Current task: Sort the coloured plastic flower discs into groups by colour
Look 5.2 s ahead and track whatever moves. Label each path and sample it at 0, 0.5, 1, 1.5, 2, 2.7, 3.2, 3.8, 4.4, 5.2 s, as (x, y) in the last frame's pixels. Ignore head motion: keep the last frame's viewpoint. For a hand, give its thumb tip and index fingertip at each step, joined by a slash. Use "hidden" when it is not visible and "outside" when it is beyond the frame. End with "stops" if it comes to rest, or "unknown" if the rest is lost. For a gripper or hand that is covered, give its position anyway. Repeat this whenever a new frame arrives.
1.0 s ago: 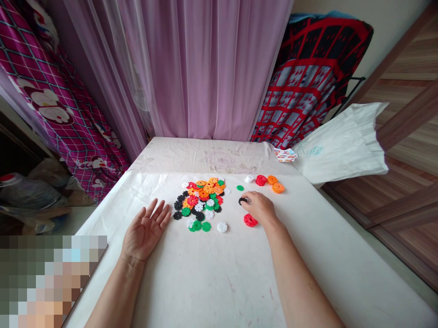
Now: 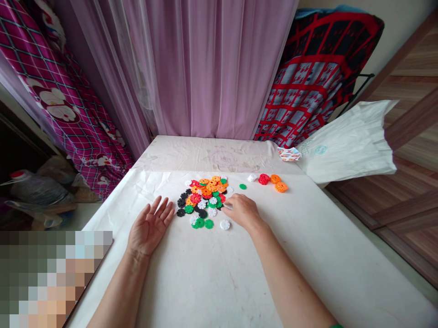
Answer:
black flower disc: (225, 205) (231, 203) (246, 198) hidden hidden hidden hidden hidden hidden hidden
black flower disc: (203, 213) (203, 213) (203, 213) (203, 213) (204, 214) (251, 193) (245, 199) stops
white flower disc: (230, 190) (230, 190) (230, 190) (230, 190) (230, 190) (230, 190) (230, 190) (230, 190) (230, 189) (227, 223)
right hand: (226, 207)/(226, 206) (232, 206)/(232, 202) (247, 200)/(248, 198) (231, 202)/(228, 203) (204, 218)/(204, 213) (250, 196)/(249, 193) (248, 200)/(246, 196) (245, 202)/(243, 197) (231, 192)/(227, 187) (230, 227)/(222, 215)

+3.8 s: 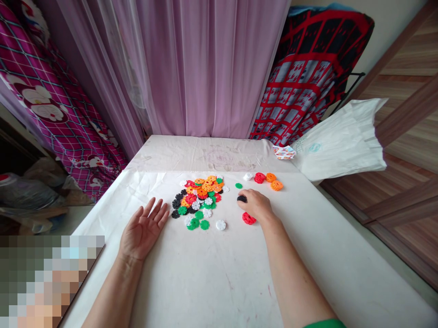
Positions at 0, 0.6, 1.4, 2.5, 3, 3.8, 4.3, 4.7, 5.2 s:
white flower disc: (226, 189) (226, 189) (222, 223) (221, 224) hidden hidden hidden hidden hidden
white flower disc: (208, 200) (208, 200) (208, 200) (209, 200) (226, 221) (230, 213) (225, 275) stops
right hand: (241, 201)/(238, 196) (226, 191)/(223, 186) (225, 227)/(217, 216) (212, 203)/(208, 198) (226, 226)/(220, 219) (229, 214)/(223, 207) (228, 230)/(224, 225) (226, 228)/(221, 223) (226, 225)/(223, 217)

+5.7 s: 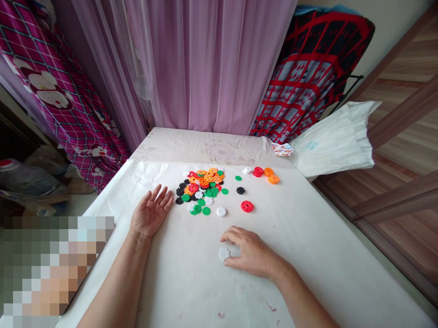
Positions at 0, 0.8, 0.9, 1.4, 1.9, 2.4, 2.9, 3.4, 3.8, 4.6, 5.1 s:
white flower disc: (224, 253) (227, 209) (227, 207) (220, 212) hidden hidden hidden hidden hidden hidden hidden
white flower disc: (209, 200) (209, 200) (209, 200) (209, 200) (208, 200) (224, 208) (220, 211) hidden hidden hidden hidden
white flower disc: hidden hidden hidden hidden hidden (208, 200) (208, 200) (209, 198) (225, 201) hidden hidden
right hand: (229, 259)/(221, 247) (226, 213)/(225, 209) (225, 211)/(224, 207) (224, 208)/(222, 203) (209, 203)/(209, 197) (224, 212)/(223, 206) (223, 208)/(220, 205) (207, 200)/(207, 198) (224, 204)/(223, 200) (213, 200)/(210, 200) (202, 198)/(200, 193)

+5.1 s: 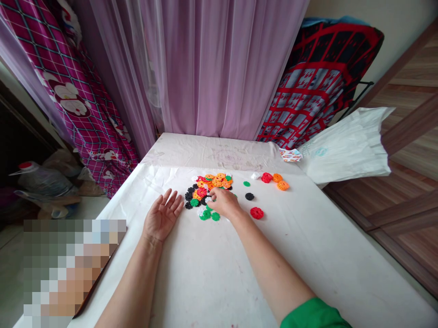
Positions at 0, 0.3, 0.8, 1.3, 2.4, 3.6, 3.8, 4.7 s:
white flower disc: (209, 200) (211, 199) (233, 201) (233, 214) hidden hidden hidden hidden
white flower disc: (201, 211) (201, 211) (201, 211) (201, 211) (202, 210) (233, 214) (233, 213) hidden
right hand: (211, 202)/(209, 197) (214, 201)/(213, 200) (226, 207)/(226, 199) (232, 221)/(230, 211) (206, 216)/(204, 213) (233, 218)/(228, 210) (233, 218)/(227, 209) (230, 220)/(227, 208)

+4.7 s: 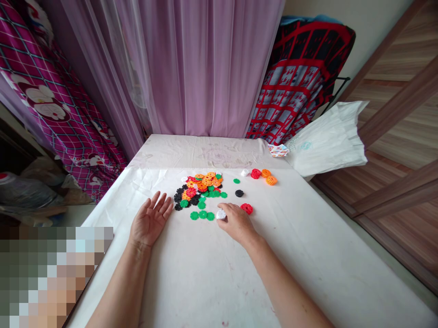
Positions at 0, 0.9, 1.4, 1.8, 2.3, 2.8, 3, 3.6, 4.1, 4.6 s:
stack of white flower discs: (221, 214) (247, 178) stops
left hand: (152, 200)/(159, 192) (153, 200)/(159, 191) (153, 202)/(158, 191) (153, 202)/(158, 191) (175, 206)/(172, 197) (192, 224)/(193, 212) (193, 220)/(191, 208) (216, 202)/(211, 189) (212, 177)/(206, 169) (216, 209)/(213, 193)
right hand: (221, 218)/(217, 207) (246, 181)/(247, 176) (245, 180)/(247, 175) (246, 182)/(248, 177) (259, 194)/(258, 193) (262, 223)/(258, 221) (261, 224)/(257, 222) (257, 226)/(252, 228) (258, 230)/(251, 232) (254, 230)/(247, 229)

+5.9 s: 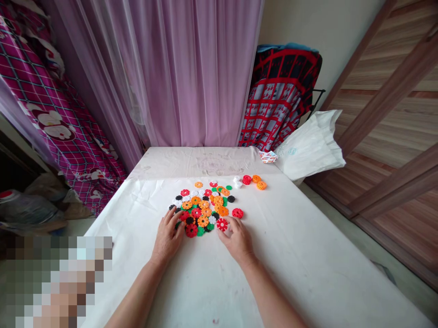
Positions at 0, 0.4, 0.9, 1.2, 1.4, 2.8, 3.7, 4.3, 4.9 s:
red flower disc: (222, 224) (238, 210) (238, 210) (238, 211) (237, 212) (226, 223) stops
orange flower disc: (223, 211) (223, 211) (223, 211) (223, 211) (223, 211) (241, 208) (239, 211) hidden hidden
orange flower disc: hidden hidden hidden hidden hidden (220, 207) (236, 197) (241, 211) hidden
left hand: (182, 221)/(184, 211) (182, 222)/(183, 211) (175, 217)/(174, 209) stops
right hand: (222, 225)/(225, 217) (238, 214)/(240, 208) (237, 215)/(239, 207) (237, 215)/(238, 207) (237, 217)/(237, 209) (240, 212)/(240, 208) (232, 201)/(233, 195) (240, 215)/(239, 208) (214, 202)/(216, 198)

